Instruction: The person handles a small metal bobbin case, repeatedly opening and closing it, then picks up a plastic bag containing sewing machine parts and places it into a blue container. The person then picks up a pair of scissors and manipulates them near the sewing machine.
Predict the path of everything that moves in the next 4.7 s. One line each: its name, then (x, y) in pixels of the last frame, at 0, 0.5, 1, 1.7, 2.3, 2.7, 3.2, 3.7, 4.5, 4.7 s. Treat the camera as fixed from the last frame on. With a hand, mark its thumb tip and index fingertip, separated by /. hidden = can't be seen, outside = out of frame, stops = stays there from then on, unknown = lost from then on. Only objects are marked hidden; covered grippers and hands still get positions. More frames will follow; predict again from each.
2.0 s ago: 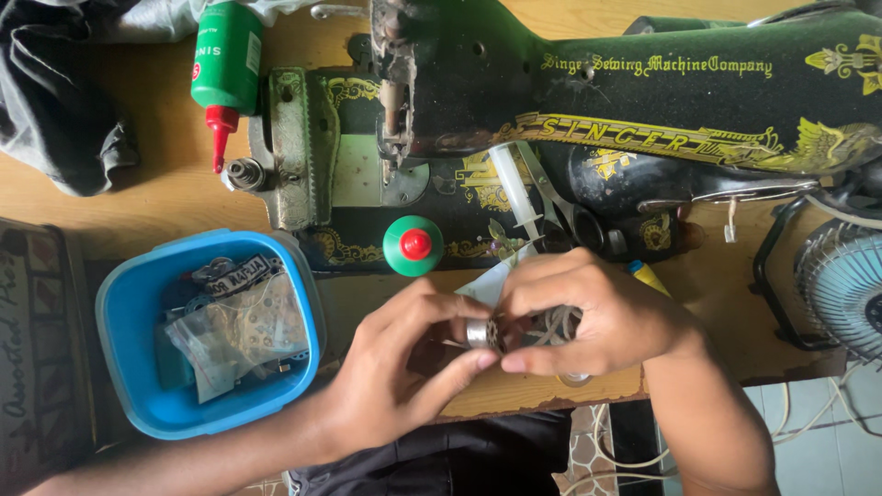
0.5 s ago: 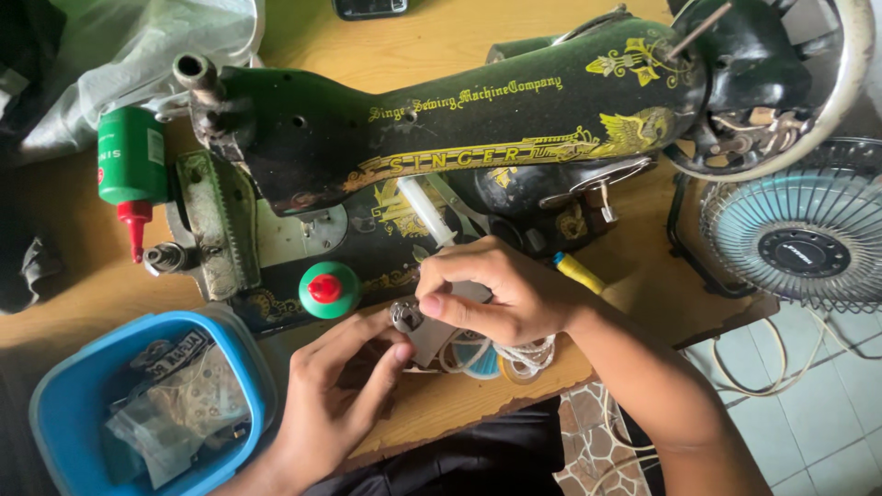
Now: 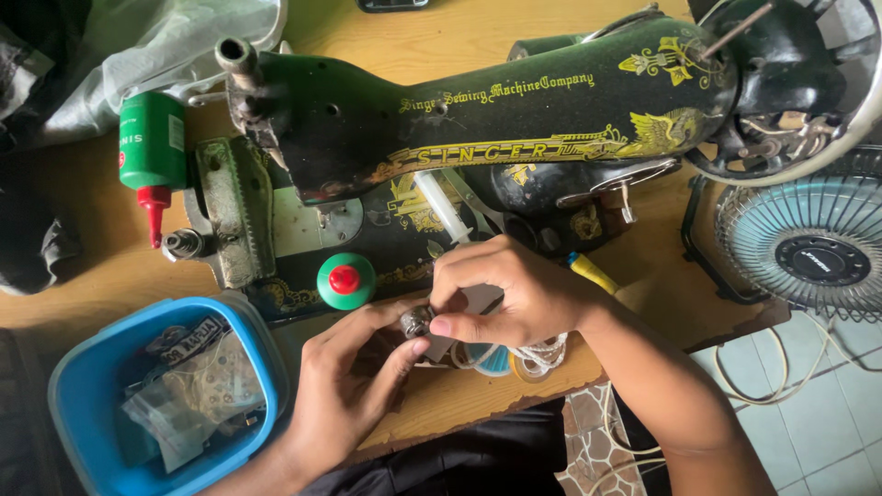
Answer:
small metal bobbin case with bobbin: (416, 322) (421, 331) (433, 326) (421, 327) (436, 330) (423, 310) (422, 333) stops
left hand: (423, 347)/(415, 310) (427, 350)/(423, 312) (434, 361)/(426, 313) (427, 351)/(423, 330) (429, 357)/(437, 314) (426, 346)/(437, 321) (430, 357)/(437, 337) (430, 348)/(428, 341) (427, 352)/(423, 335) (428, 356)/(426, 336)
right hand: (437, 330)/(453, 316) (443, 340)/(455, 331) (440, 326)/(457, 319) (440, 340)/(419, 304) (445, 350)/(417, 308) (431, 329)/(416, 288) (444, 346)/(409, 312) (432, 353)/(411, 309) (445, 349)/(454, 322) (450, 363)/(439, 322)

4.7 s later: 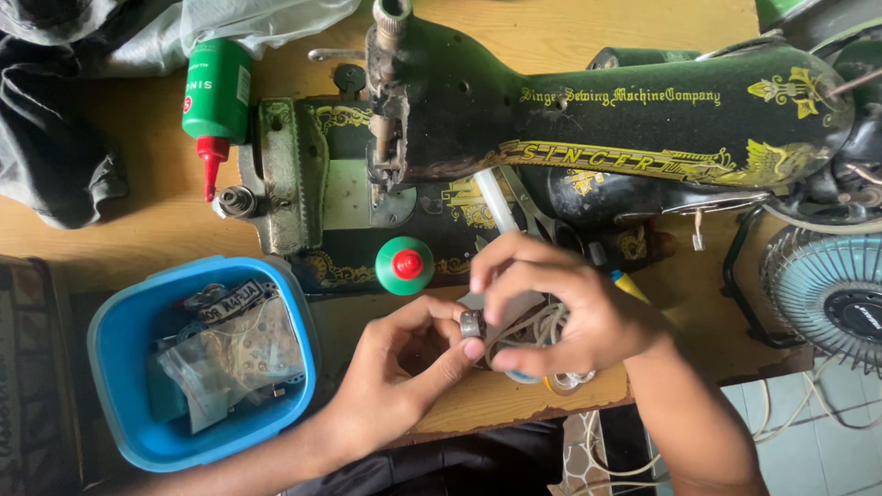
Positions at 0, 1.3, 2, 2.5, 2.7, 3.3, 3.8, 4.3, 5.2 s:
small metal bobbin case with bobbin: (473, 324) (480, 330) (487, 318) (484, 328) (483, 328) (488, 332) (491, 331) (498, 328) (478, 332)
left hand: (475, 354)/(472, 334) (471, 350)/(470, 350) (468, 343)/(466, 336) (473, 349)/(471, 338) (477, 355)/(475, 341) (477, 356)/(476, 350) (480, 358)/(477, 357) (484, 372)/(486, 361) (470, 349)/(476, 328)
right hand: (505, 367)/(502, 323) (490, 358)/(475, 313) (495, 334)/(484, 295) (499, 345)/(477, 309) (498, 344)/(477, 310) (503, 341)/(486, 314) (500, 351)/(478, 314) (490, 352)/(492, 310) (486, 356)/(473, 324)

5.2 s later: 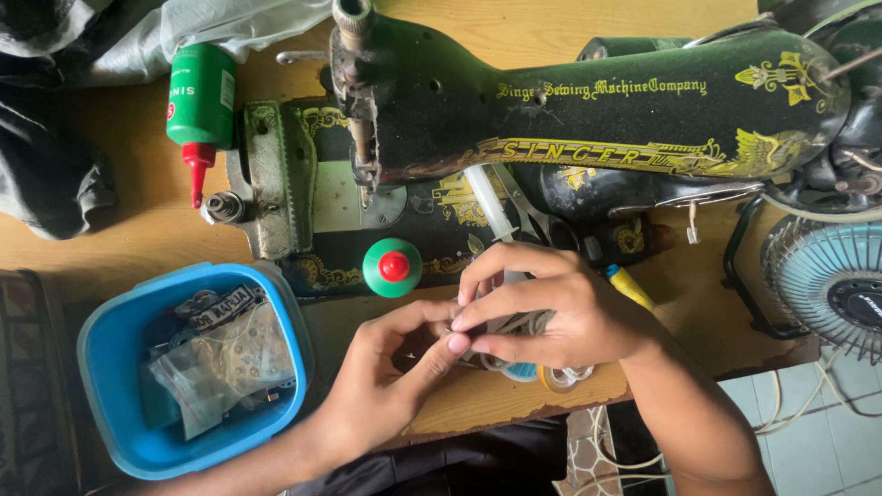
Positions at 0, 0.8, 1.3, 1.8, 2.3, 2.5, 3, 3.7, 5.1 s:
small metal bobbin case with bobbin: (470, 328) (468, 305) (473, 291) (451, 286) (451, 290) (449, 291) (448, 285) (448, 295) (445, 296)
left hand: (463, 346)/(470, 325) (457, 351)/(460, 289) (467, 369)/(464, 359) (468, 372)/(464, 354) (469, 371)/(464, 359) (469, 371)/(464, 359) (468, 372)/(463, 359) (466, 374)/(461, 358) outside
right hand: (477, 353)/(462, 320) (476, 322)/(468, 287) (469, 308)/(473, 282) (456, 295)/(445, 275) (450, 311)/(456, 287) (450, 312)/(455, 288) (454, 301)/(453, 284) (451, 308)/(453, 291) (402, 415)/(389, 415)

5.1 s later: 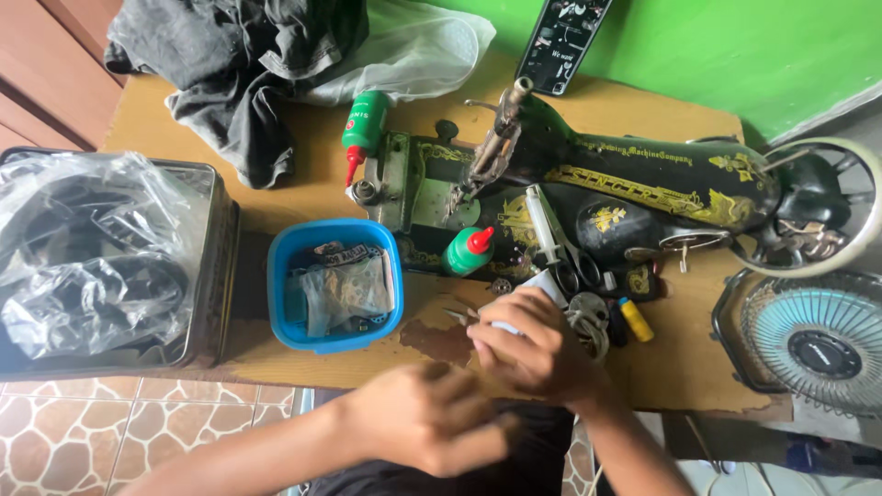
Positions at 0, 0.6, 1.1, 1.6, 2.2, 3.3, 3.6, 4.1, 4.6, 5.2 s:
small clear plastic bag of bobbins: (349, 291) (372, 295) (379, 281) (394, 298) (535, 326) (540, 305) (546, 315) (551, 313) (530, 314) (527, 306)
left hand: (484, 427)/(497, 418) (368, 323)/(381, 275) (361, 299)/(360, 261) (388, 306)/(391, 285) (563, 334)/(564, 319) (540, 322)/(545, 310) (538, 315)/(537, 307) (552, 323)/(544, 306) (540, 310)/(538, 309) (548, 305)/(538, 299)
right hand: (482, 341)/(479, 331) (400, 378)/(397, 336) (395, 363)/(390, 331) (397, 371)/(393, 335) (541, 357)/(550, 316) (584, 294)/(574, 265) (580, 300)/(563, 265) (575, 294)/(565, 280) (575, 294)/(574, 293) (572, 275)/(563, 283)

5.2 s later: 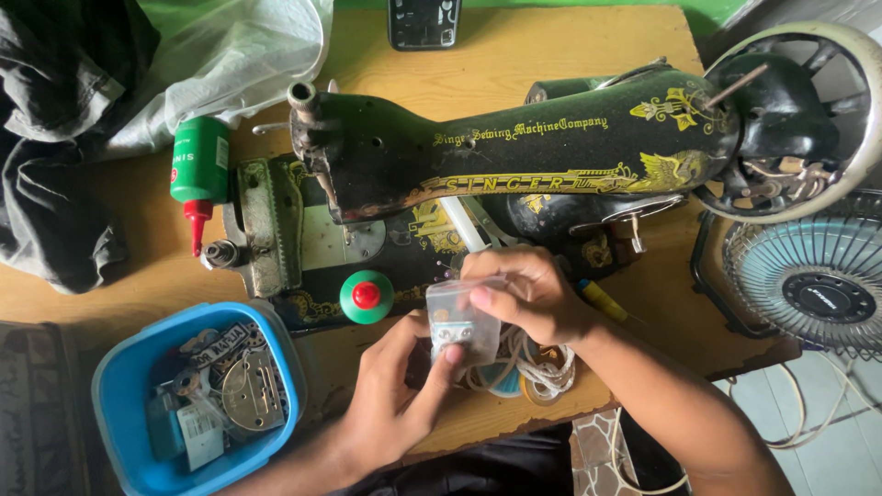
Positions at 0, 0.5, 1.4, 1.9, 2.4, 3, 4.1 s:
small clear plastic bag of bobbins: (463, 321) (466, 333) (476, 338) (480, 322) (487, 320) (504, 338) (520, 353)
left hand: (457, 349)/(445, 343) (452, 354)/(440, 345) (446, 349)/(442, 321) (481, 371)/(461, 308) (468, 358)/(457, 301) (481, 371)/(474, 316) (506, 380)/(475, 323)
right hand: (479, 301)/(475, 310) (495, 306)/(490, 312) (488, 305)/(499, 309) (493, 281)/(498, 289) (490, 282)/(480, 285) (520, 313)/(501, 303) (570, 330)/(538, 330)

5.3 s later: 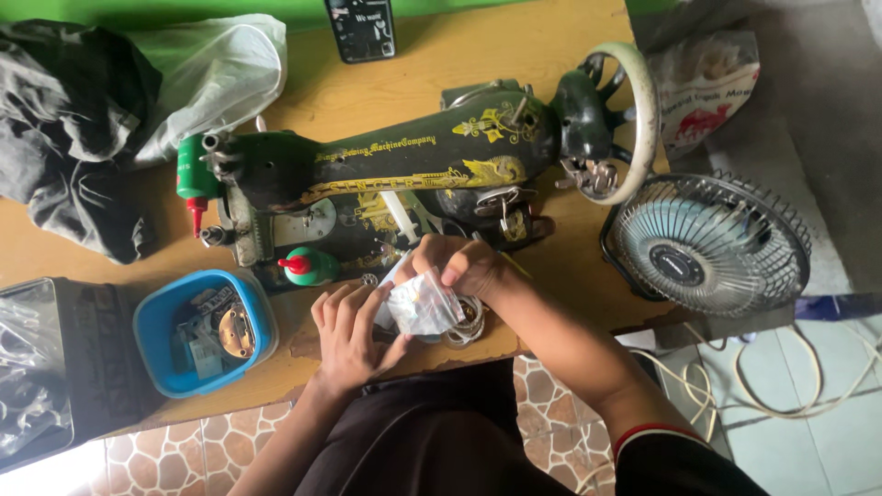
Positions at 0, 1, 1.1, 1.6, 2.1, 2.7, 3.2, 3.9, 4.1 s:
small clear plastic bag of bobbins: (422, 304) (411, 312) (407, 308) (408, 335) (421, 346) (400, 325) (391, 316) (390, 310) (395, 309)
left hand: (413, 326)/(384, 283) (397, 328)/(373, 295) (392, 326)/(370, 295) (390, 347)/(378, 327) (395, 358)/(390, 350) (373, 333)/(366, 330) (363, 324)/(347, 313) (359, 324)/(350, 318) (363, 323)/(354, 316)
right hand: (460, 280)/(450, 288) (445, 302)/(432, 303) (436, 296)/(433, 296) (442, 336)/(439, 341) (439, 324)/(436, 330) (426, 308)/(433, 301) (417, 314)/(427, 281) (422, 305)/(421, 290) (425, 303)/(421, 295)

